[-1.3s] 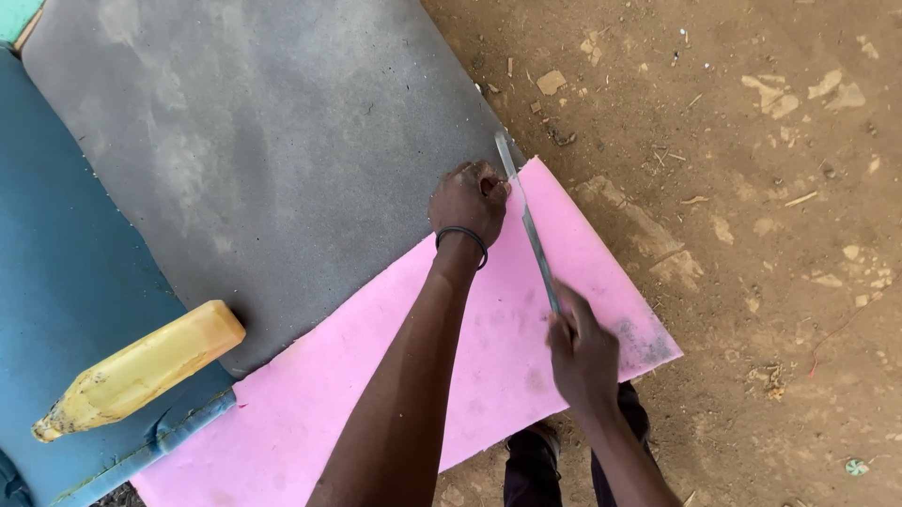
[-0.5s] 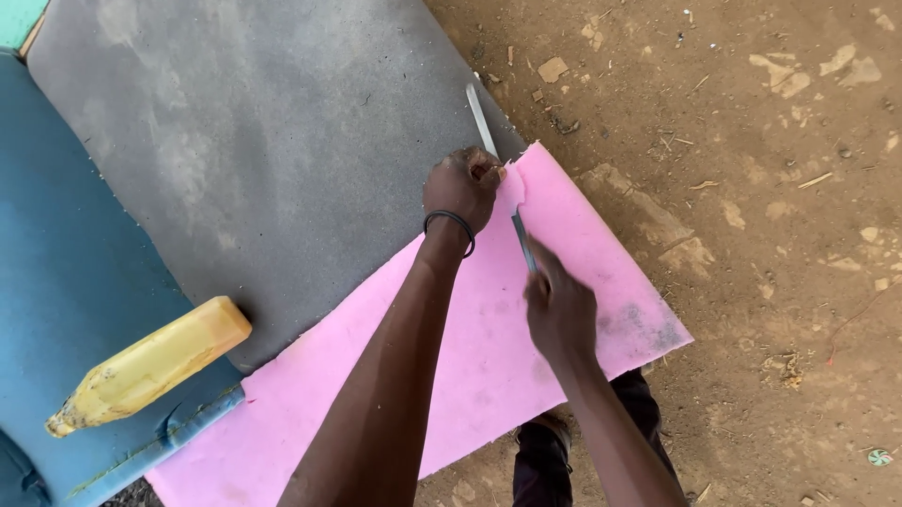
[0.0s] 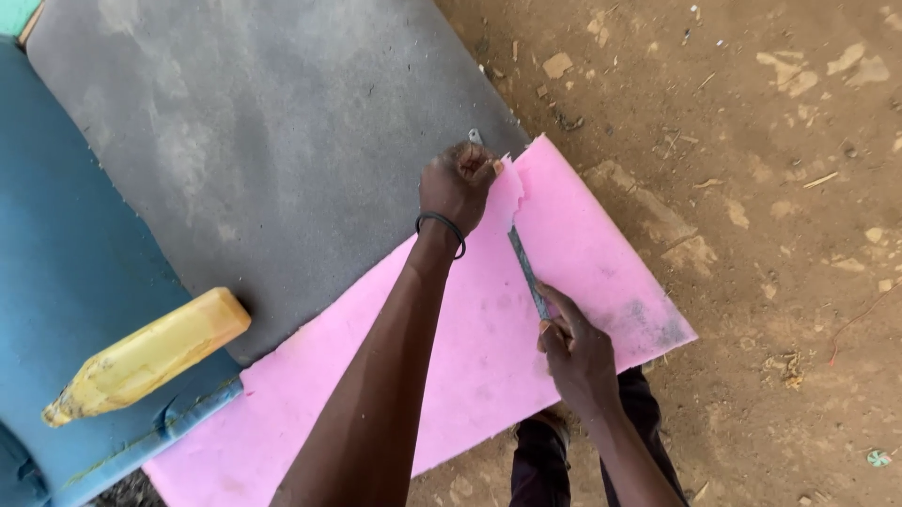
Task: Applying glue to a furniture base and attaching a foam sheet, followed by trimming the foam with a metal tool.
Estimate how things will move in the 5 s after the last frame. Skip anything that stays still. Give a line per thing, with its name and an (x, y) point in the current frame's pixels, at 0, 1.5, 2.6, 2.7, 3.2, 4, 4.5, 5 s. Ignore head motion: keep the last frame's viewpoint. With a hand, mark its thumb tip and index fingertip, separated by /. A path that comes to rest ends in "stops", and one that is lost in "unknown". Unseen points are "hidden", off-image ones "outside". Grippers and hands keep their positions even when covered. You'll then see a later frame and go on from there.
metal hacksaw blade: (513, 234) (485, 274) (454, 275) (432, 237) (418, 251) (416, 313) (401, 274) (388, 298)
jagged pink foam strip: (507, 190) (480, 215) (495, 201) (493, 207) (483, 214) (453, 225) (470, 225) (465, 219)
left hand: (495, 160)/(481, 169) (473, 159)/(475, 163) (430, 220)/(428, 219) (429, 221)/(429, 221) (418, 217)/(416, 226) (389, 222)/(386, 215) (386, 260)/(386, 259) (390, 251)/(389, 252)
right hand: (551, 322)/(542, 282) (511, 333)/(502, 290) (480, 346)/(473, 305) (466, 326)/(459, 287) (454, 330)/(445, 292) (442, 393)/(442, 354) (419, 360)/(420, 323) (392, 376)/(396, 340)

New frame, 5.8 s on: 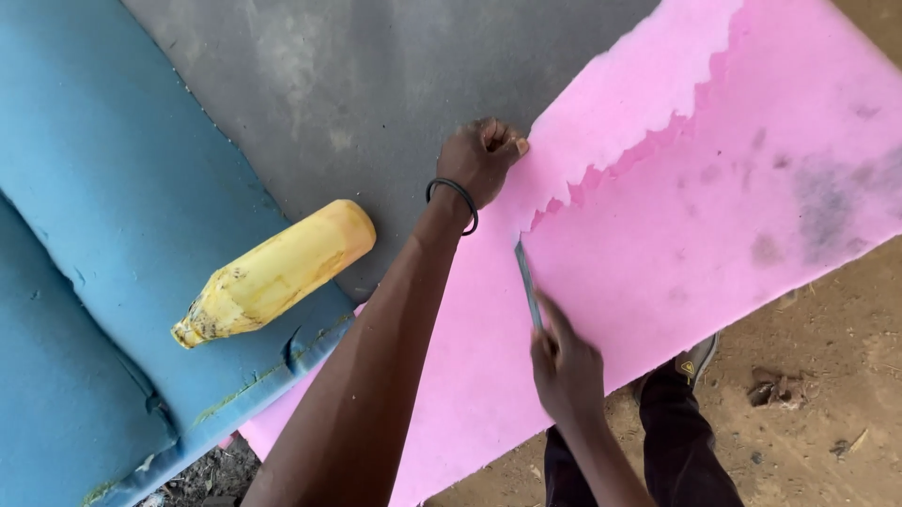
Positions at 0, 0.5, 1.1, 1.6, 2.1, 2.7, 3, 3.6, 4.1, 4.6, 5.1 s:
metal hacksaw blade: (519, 248) (498, 264) (477, 295) (452, 305) (434, 315) (424, 336) (432, 382) (429, 347) (432, 335) (419, 331) (415, 333)
jagged pink foam strip: (623, 99) (598, 101) (527, 144) (472, 130) (492, 145) (491, 146) (444, 209) (439, 206) (428, 196) stops
left hand: (517, 148)/(500, 160) (503, 144)/(491, 158) (494, 141)/(485, 155) (474, 143)/(462, 158) (461, 137)/(421, 150) (463, 171)/(463, 169) (439, 287)/(428, 259) (406, 313)/(385, 290) (399, 307)/(392, 288) (398, 311)/(384, 289) (391, 312)/(380, 283)
right hand: (536, 336)/(535, 295) (520, 353)/(520, 312) (494, 374)/(494, 337) (465, 385)/(468, 348) (446, 397)/(447, 363) (432, 405)/(433, 370) (444, 453)/(449, 410) (443, 402)/(446, 368) (474, 410)/(472, 378) (455, 399)/(449, 367) (453, 400)/(448, 366)

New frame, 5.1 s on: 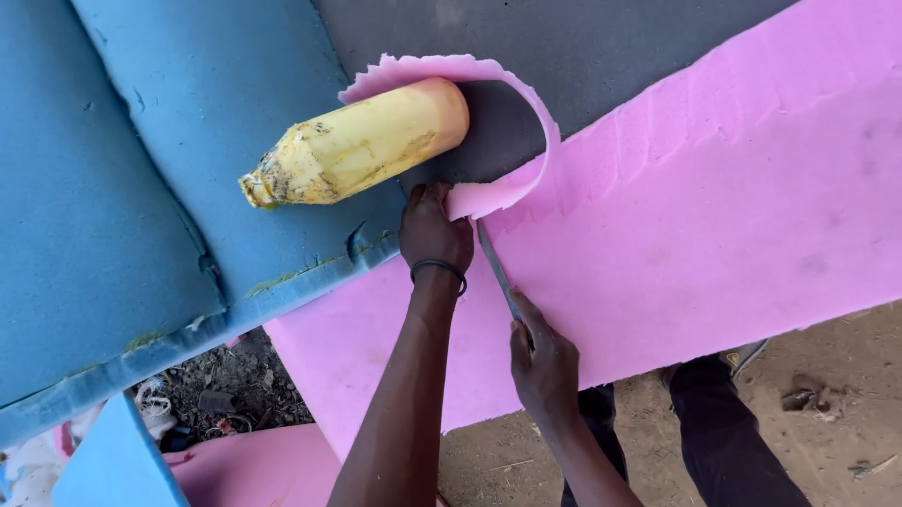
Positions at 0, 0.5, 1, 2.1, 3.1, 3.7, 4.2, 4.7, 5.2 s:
metal hacksaw blade: (488, 246) (481, 271) (467, 268) outside outside outside outside outside outside
jagged pink foam strip: (530, 96) (522, 92) (515, 98) (637, 321) (680, 192) (650, 183) (685, 222) outside outside
left hand: (459, 222)/(453, 188) (445, 219)/(442, 193) (441, 239)/(427, 204) (799, 503)/(730, 488) (810, 136)/(736, 139) (769, 156)/(705, 154) (796, 132)/(728, 133) outside outside
right hand: (517, 325)/(516, 289) (511, 359)/(512, 325) (501, 347)/(498, 313) outside (881, 52)/(875, 96) outside outside outside outside

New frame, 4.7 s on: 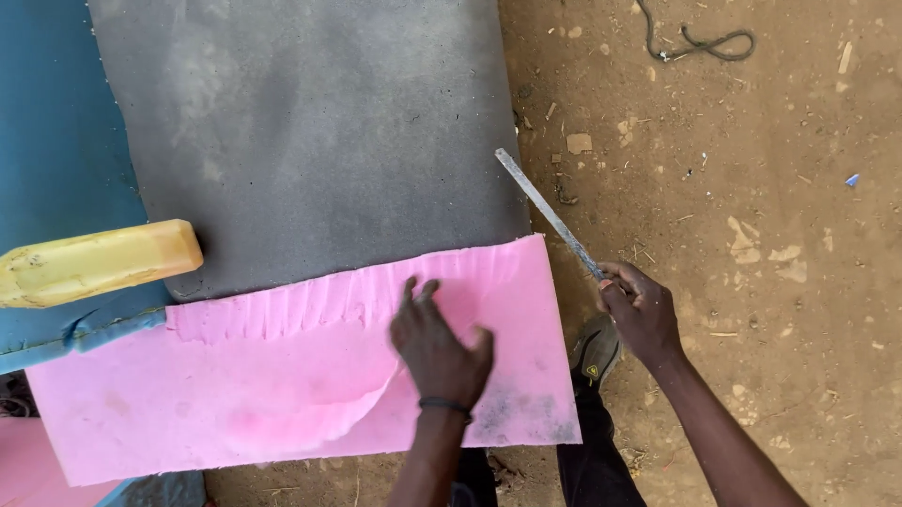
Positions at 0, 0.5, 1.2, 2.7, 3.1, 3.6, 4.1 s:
metal hacksaw blade: (550, 214) (508, 198) (487, 235) (548, 278) (547, 291) (526, 256) (512, 263)
left hand: (477, 331)/(440, 288) (532, 240)/(525, 237) (529, 240)/(523, 240) (352, 411)/(359, 403) (501, 289)/(503, 269) (512, 277)/(513, 267) (510, 272)/(513, 267)
right hand: (603, 283)/(595, 270) (575, 262)/(562, 240) (578, 274)/(565, 268) (559, 363)/(561, 356) (561, 370)/(564, 359) (539, 338)/(548, 331) (527, 343)/(528, 340)

